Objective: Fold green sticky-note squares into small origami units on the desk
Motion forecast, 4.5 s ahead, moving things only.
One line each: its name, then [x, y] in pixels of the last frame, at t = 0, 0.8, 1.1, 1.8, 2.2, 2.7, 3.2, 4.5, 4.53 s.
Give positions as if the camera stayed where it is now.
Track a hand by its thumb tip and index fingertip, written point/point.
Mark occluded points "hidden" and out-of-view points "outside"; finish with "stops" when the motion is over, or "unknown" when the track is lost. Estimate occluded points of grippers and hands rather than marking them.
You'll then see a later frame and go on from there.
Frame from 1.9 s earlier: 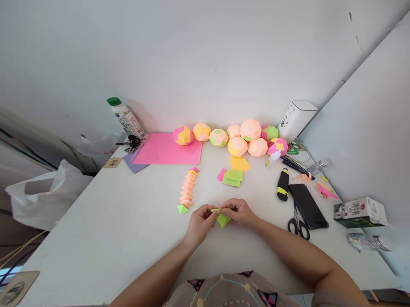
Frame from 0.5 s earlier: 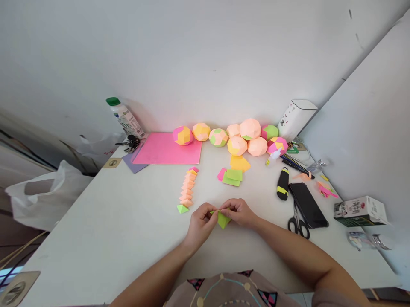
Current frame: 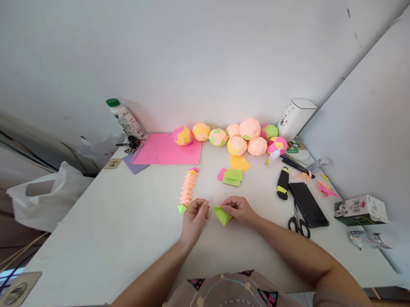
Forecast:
left hand: [208, 203]/[209, 207] [215, 211]/[213, 215] [212, 207]/[210, 210] [211, 204]/[212, 208] [212, 203]/[212, 200] [213, 204]/[211, 199] [219, 211]/[217, 203] stops

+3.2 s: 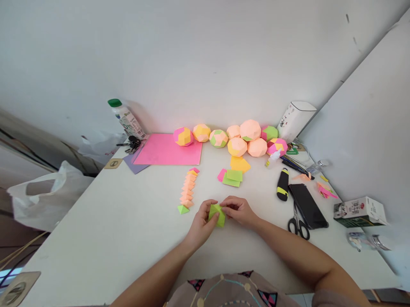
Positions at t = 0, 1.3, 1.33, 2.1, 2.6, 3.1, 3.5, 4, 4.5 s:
left hand: [219, 212]/[217, 203] [218, 210]/[217, 203] [218, 210]/[217, 203] [218, 210]/[219, 210] [219, 211]/[221, 210] [219, 211]/[221, 211] [218, 211]/[223, 212] [218, 212]/[213, 219] [219, 211]/[217, 216]

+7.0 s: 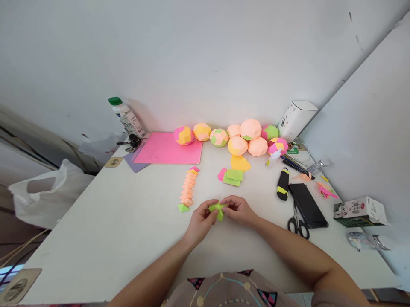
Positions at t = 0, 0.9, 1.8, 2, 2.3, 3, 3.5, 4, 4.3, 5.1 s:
left hand: [218, 209]/[218, 202] [220, 210]/[219, 204] [220, 209]/[218, 207] [220, 209]/[220, 210] [219, 209]/[220, 213] [219, 210]/[223, 211] [219, 211]/[223, 211] [219, 211]/[220, 216] [219, 213]/[220, 218] [206, 201]/[201, 218]
right hand: [222, 209]/[220, 204] [222, 211]/[219, 207] [220, 214]/[217, 209] [221, 211]/[219, 210] [220, 211]/[219, 210] [220, 211]/[220, 212] [220, 212]/[221, 214] [220, 214]/[220, 217] [221, 214]/[222, 220] [223, 209]/[223, 216]

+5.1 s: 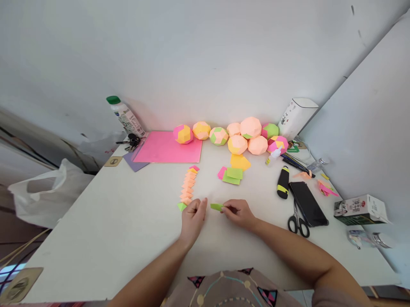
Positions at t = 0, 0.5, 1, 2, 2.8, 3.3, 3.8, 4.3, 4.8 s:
left hand: [206, 200]/[201, 217] [215, 203]/[213, 214] [214, 203]/[213, 214] [216, 204]/[215, 213] [217, 204]/[216, 211] [217, 203]/[216, 211] [218, 206]/[218, 210] [220, 210]/[223, 209] [223, 211]/[223, 208]
right hand: [224, 208]/[223, 214] [222, 212]/[218, 210] [221, 212]/[220, 208] [226, 208]/[223, 210] [226, 211]/[220, 210] [224, 216]/[215, 218] [222, 214]/[216, 216] [221, 209]/[219, 212] [221, 208]/[221, 205]

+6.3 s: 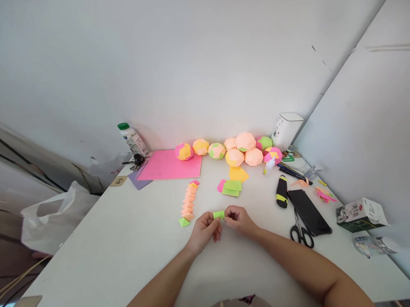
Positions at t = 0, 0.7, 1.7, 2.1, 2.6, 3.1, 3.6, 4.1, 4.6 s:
left hand: [222, 217]/[217, 224] [216, 214]/[217, 220] [218, 218]/[222, 211] [220, 220]/[222, 211] [220, 224]/[222, 213] [220, 222]/[222, 213] [220, 223]/[223, 215] [220, 220]/[217, 225] [217, 215]/[216, 224]
right hand: [226, 220]/[229, 221] [222, 218]/[223, 218] [221, 222]/[219, 225] [223, 218]/[223, 217] [222, 223]/[225, 226] [224, 226]/[226, 228] [224, 226]/[225, 227] [222, 225]/[222, 221] [224, 221]/[220, 223]

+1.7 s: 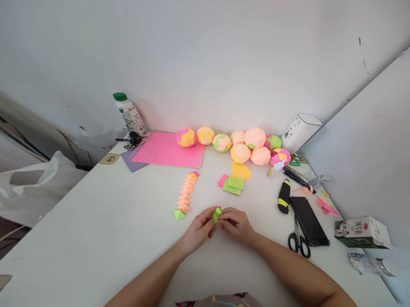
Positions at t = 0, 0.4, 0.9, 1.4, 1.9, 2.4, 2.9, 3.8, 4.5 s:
left hand: [217, 216]/[221, 209] [219, 219]/[221, 208] [219, 223]/[221, 211] [219, 221]/[221, 211] [218, 222]/[222, 213] [220, 218]/[214, 223] [216, 213]/[214, 221] [218, 216]/[218, 219] [218, 220]/[215, 226]
right hand: [220, 221]/[217, 223] [222, 217]/[222, 215] [220, 222]/[224, 225] [222, 225]/[224, 227] [222, 225]/[223, 226] [221, 224]/[221, 220] [223, 220]/[218, 222] [221, 219]/[219, 222] [220, 222]/[226, 214]

